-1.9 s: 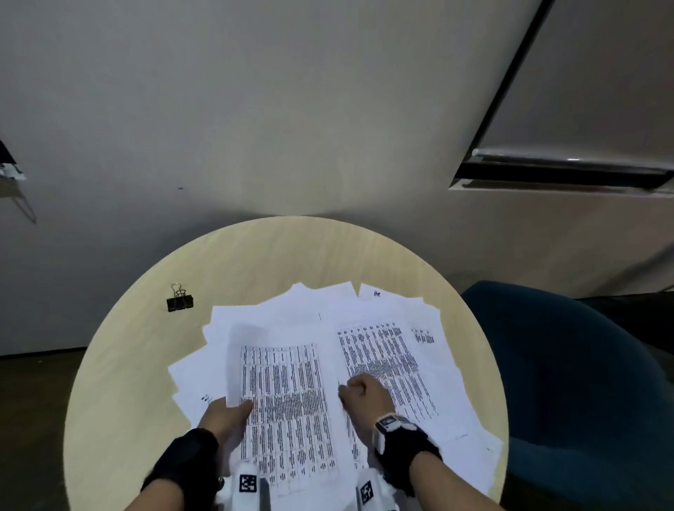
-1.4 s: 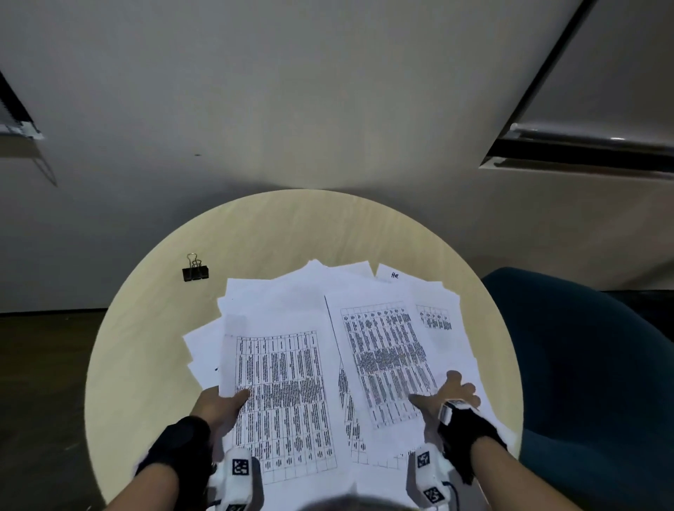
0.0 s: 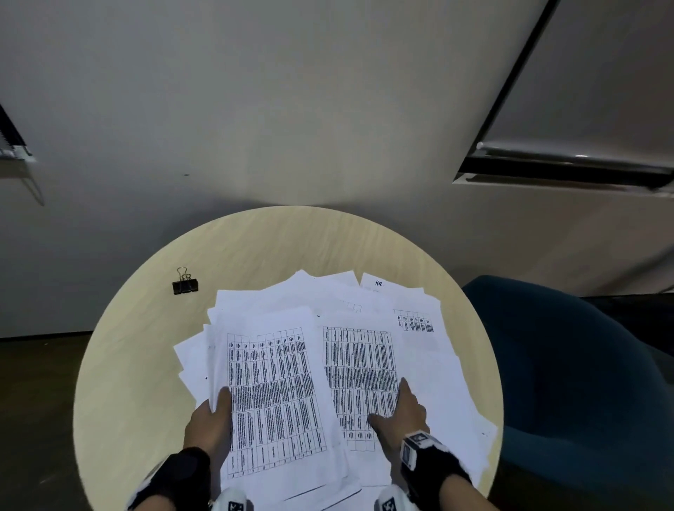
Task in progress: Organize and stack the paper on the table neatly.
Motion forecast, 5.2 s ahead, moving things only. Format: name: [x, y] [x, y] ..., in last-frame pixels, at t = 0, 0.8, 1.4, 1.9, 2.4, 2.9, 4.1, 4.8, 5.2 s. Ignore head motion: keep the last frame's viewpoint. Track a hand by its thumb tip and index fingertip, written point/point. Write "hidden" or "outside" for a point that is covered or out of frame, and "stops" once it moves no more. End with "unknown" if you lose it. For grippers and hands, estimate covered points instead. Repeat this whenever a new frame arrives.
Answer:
stack of printed papers: [274, 400] [270, 397] [280, 400] [275, 398] [275, 398] [269, 392] [261, 384] [264, 399] [250, 399]
sheet with printed table: [363, 388] [382, 315] [283, 399] hidden hidden hidden hidden hidden hidden
printed sheet with blank back: hidden hidden [393, 385] [379, 389] [369, 390] [380, 322] hidden hidden hidden
printed sheet with blank back: hidden hidden hidden hidden hidden [325, 307] [331, 296] [292, 337] [288, 362]
left hand: [225, 396]/[230, 413] [224, 399]/[223, 407] [249, 378]/[243, 390] [233, 395]/[233, 406] [231, 398]/[232, 407] [226, 394]/[229, 396] [225, 389]/[217, 402] [232, 372]/[233, 371] [209, 358]/[245, 366]
right hand: [370, 411]/[410, 378] [422, 343]/[430, 337] [324, 408]/[338, 379] [395, 393]/[429, 381] [374, 419]/[386, 414] [360, 338]/[357, 335] [341, 332]/[348, 331] [290, 361]/[284, 355] [235, 397]/[242, 380]

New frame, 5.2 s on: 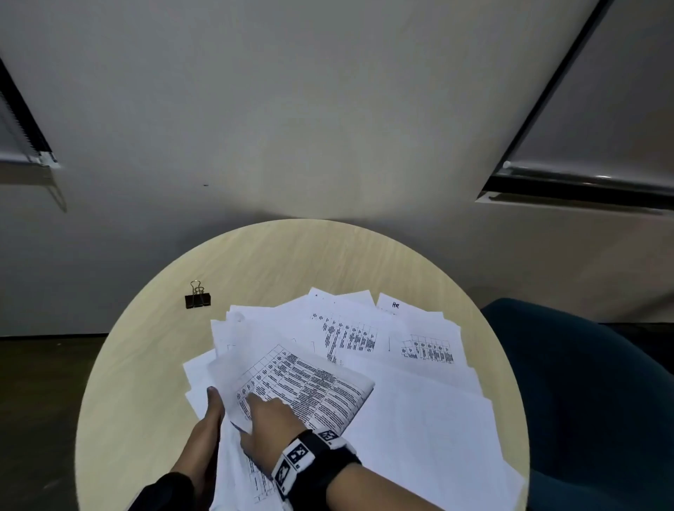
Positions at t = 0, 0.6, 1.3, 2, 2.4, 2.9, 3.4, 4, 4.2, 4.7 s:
stack of printed papers: [258, 432] [276, 428] [290, 429] [286, 429] [274, 424] [267, 422] [278, 426] [270, 431] [302, 422] [324, 314]
printed sheet with blank back: [300, 392] [303, 407] [296, 434] hidden hidden hidden hidden hidden hidden hidden
sheet headed Task List: hidden hidden [431, 407] [394, 428] [391, 430] [390, 422] [416, 316] [286, 427] [306, 423] hidden
left hand: [218, 385]/[254, 394] [257, 411]/[253, 409] [255, 419]/[247, 416] [254, 427]/[245, 435] [234, 424]/[232, 422] [227, 423]/[225, 419] [250, 423]/[232, 428] [253, 423]/[245, 430] [265, 410]/[255, 403] [283, 326]/[284, 313]
right hand: [243, 429]/[251, 409] [341, 370]/[374, 354] [341, 396]/[349, 409] [404, 436]/[423, 378] [409, 427]/[416, 361] [419, 417]/[424, 383] [423, 347]/[427, 340] [317, 415]/[323, 403] [340, 416]/[355, 395] [366, 314]/[366, 331]

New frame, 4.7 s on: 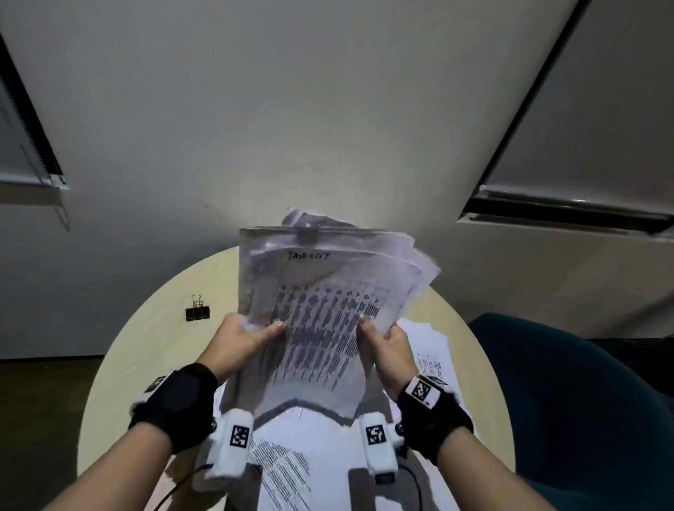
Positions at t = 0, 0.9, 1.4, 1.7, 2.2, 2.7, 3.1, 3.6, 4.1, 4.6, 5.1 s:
stack of printed papers: [321, 316] [314, 339] [315, 330] [326, 341] [325, 372] [323, 376] [323, 318] [287, 391] [275, 436] [276, 448] [276, 449]
bunch of blank-backed sheets: hidden hidden hidden hidden hidden hidden hidden [387, 475] [407, 476] [424, 369] [400, 354]
left hand: [284, 327]/[285, 315] [307, 314]/[309, 297] [260, 332]/[222, 313] [257, 339]/[253, 326] [274, 362]/[268, 353] [258, 390]/[255, 381] [277, 318]/[233, 263] [259, 383]/[245, 394] [243, 441]/[230, 458] [250, 435]/[225, 457] [249, 439]/[226, 454]
right hand: [359, 316]/[359, 333] [340, 294]/[348, 245] [397, 308]/[395, 313] [402, 357]/[398, 354] [384, 398]/[379, 375] [398, 398]/[393, 395] [415, 303]/[396, 285] [382, 335]/[397, 310] [430, 484]/[480, 463] [501, 376]/[495, 376] [462, 391]/[453, 405]

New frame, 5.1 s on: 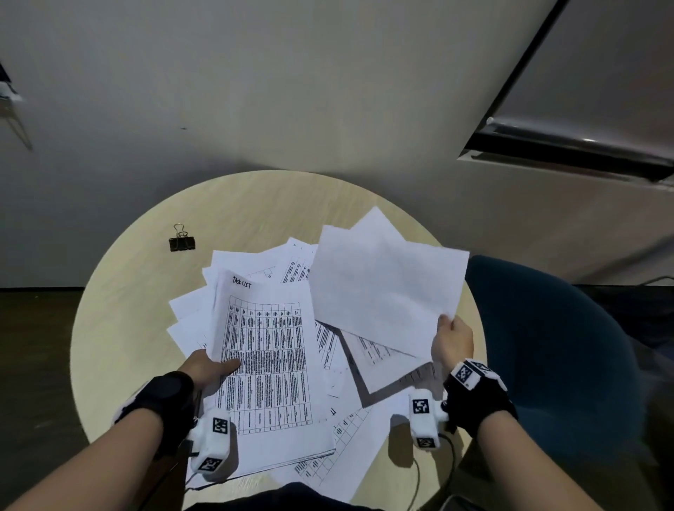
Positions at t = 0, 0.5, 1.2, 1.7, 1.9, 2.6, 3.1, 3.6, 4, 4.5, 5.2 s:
stack of printed papers: [265, 369] [266, 367] [267, 363] [263, 366] [264, 365] [263, 379] [256, 381] [246, 372] [248, 379] [271, 381] [221, 368]
bunch of blank-backed sheets: [388, 284] [400, 285] [270, 347] hidden hidden hidden hidden hidden hidden hidden hidden
sheet with printed table: hidden [407, 349] [383, 343] [374, 327] [366, 310] [262, 372] hidden hidden hidden hidden hidden
few printed sheets: hidden hidden hidden hidden hidden [322, 303] [330, 304] [426, 271] [346, 295] [284, 339] hidden
left hand: [239, 360]/[217, 373] [240, 351]/[223, 374] [228, 363]/[227, 375] [223, 365]/[215, 369] [226, 373]/[215, 374] [235, 345]/[221, 371] [229, 366]/[218, 367] [218, 361]/[187, 371] [233, 346]/[208, 359] [194, 322]/[204, 346] [183, 370]/[180, 371]
right hand: [445, 321]/[435, 334] [369, 352]/[350, 328] [398, 335]/[421, 324] [412, 330]/[416, 328] [394, 311]/[402, 310] [355, 333]/[372, 328] [340, 326]/[351, 330] [427, 308]/[439, 324] [359, 323]/[364, 322] [324, 338]/[326, 351] [288, 351]/[303, 334]

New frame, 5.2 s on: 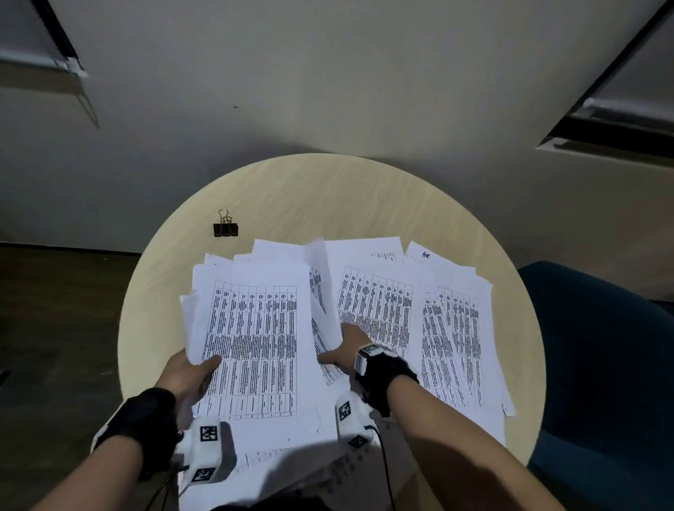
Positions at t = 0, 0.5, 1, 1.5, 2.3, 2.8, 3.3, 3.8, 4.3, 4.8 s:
stack of printed papers: [253, 363] [254, 349] [283, 370] [292, 356] [316, 252] [325, 282] [333, 238] [332, 268] [337, 272] [330, 321]
sheets marked IT Logs: [332, 311] [399, 285] [293, 366] [305, 343] hidden hidden hidden hidden hidden hidden
left hand: [217, 360]/[213, 362] [220, 346]/[214, 349] [221, 313]/[243, 336] [253, 346]/[251, 346] [275, 250]/[275, 245] [289, 267]/[282, 237] [292, 232]/[285, 221] [299, 264]/[288, 272] [272, 250]/[234, 201] [263, 319]/[259, 305]
right hand: [321, 354]/[338, 337] [428, 310]/[434, 318] [341, 357]/[358, 386] [355, 361]/[376, 362] [361, 255]/[364, 234] [371, 265]/[405, 239] [393, 234]/[404, 216] [380, 248]/[432, 208] [402, 253]/[403, 245] [405, 346]/[409, 331]

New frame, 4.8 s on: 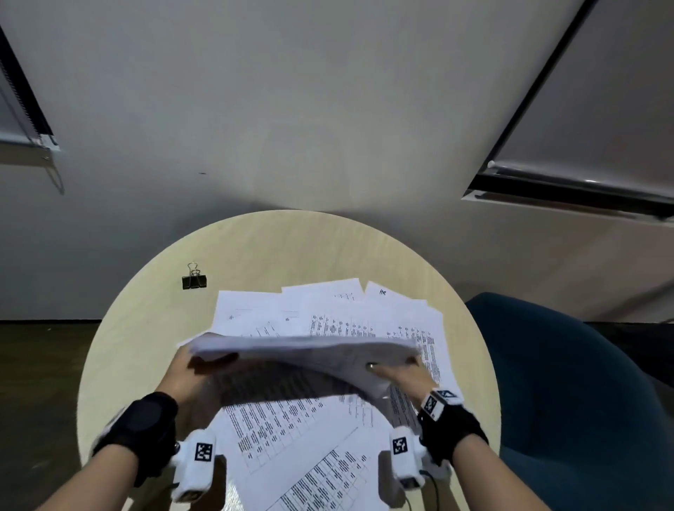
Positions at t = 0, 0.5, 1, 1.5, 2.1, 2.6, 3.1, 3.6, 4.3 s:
stack of printed papers: [300, 356] [306, 337] [297, 330] [301, 328] [299, 343] [301, 352] [323, 294] [312, 304] [217, 397]
left hand: [236, 360]/[232, 348] [241, 329]/[239, 316] [242, 328]/[227, 302] [241, 339]/[235, 318] [244, 346]/[238, 347] [243, 369]/[243, 358] [292, 337]/[284, 270] [263, 329]/[263, 322] [178, 396]/[174, 401]
right hand: [370, 373]/[373, 359] [374, 342]/[385, 330] [348, 337]/[368, 327] [366, 344]/[375, 340] [360, 352]/[368, 353] [367, 392]/[373, 377] [380, 269]/[373, 264] [354, 264]/[351, 255] [299, 416]/[316, 370]

